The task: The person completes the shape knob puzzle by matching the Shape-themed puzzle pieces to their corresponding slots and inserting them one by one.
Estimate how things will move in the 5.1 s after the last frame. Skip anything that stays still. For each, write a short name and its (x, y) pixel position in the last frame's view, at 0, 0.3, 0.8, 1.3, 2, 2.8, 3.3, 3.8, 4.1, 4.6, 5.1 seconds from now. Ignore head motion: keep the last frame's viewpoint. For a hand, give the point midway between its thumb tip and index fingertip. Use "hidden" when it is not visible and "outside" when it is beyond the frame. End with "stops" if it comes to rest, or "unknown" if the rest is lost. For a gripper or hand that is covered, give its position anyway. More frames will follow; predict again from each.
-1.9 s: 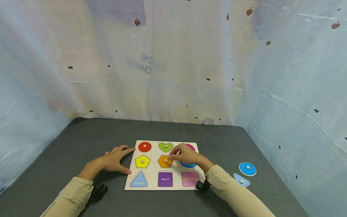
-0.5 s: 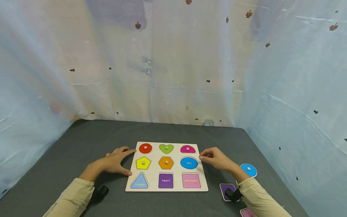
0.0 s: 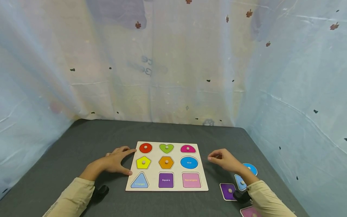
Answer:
blue oval puzzle piece: (249, 169) (249, 169) (249, 169) (249, 169) (249, 169) (248, 170) (247, 168) (244, 167) (240, 166) (233, 163) (228, 160)
right hand: (207, 160) (213, 158) (223, 157) (234, 160) (246, 168) (247, 170) (246, 168) (242, 166) (239, 165) (232, 162) (227, 160)

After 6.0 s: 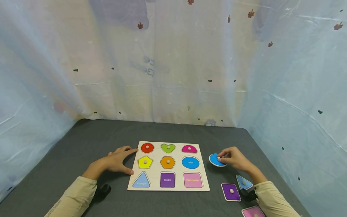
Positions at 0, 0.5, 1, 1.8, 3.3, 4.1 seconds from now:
blue oval puzzle piece: (218, 160) (212, 160) (206, 160) (196, 161) (191, 161) (191, 161)
right hand: (217, 160) (210, 159) (203, 160) (194, 161) (189, 162) (193, 162)

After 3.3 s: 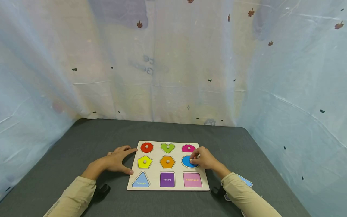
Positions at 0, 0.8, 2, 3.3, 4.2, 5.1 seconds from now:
right hand: (189, 161) (193, 162) (213, 164) (236, 173) (242, 184) (240, 179)

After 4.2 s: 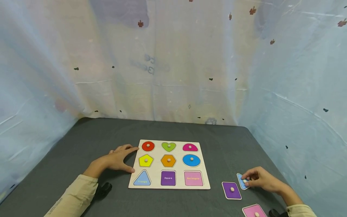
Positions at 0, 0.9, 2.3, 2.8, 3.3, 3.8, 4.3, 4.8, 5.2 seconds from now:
light blue triangle puzzle piece: (244, 181) (241, 177) (221, 169) (215, 167) (208, 165) (197, 165) (185, 168) (176, 169) (166, 171)
right hand: (243, 183) (240, 179) (219, 170) (212, 169) (205, 166) (194, 167) (182, 170) (173, 172) (163, 173)

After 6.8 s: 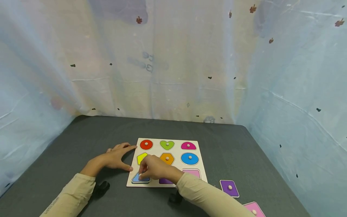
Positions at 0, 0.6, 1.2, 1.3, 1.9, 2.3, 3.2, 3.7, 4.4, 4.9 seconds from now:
right hand: (136, 179) (136, 180) (142, 175) (145, 174) (165, 164) (185, 162) (216, 168) (223, 172) (227, 186) (227, 189)

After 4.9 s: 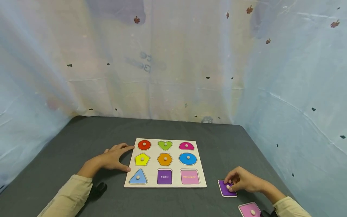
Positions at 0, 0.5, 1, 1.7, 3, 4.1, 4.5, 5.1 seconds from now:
purple square puzzle piece: (228, 188) (227, 187) (223, 178) (211, 172) (197, 170) (186, 171) (180, 172) (174, 173)
right hand: (225, 189) (225, 187) (221, 178) (208, 172) (194, 171) (182, 172) (177, 174) (171, 173)

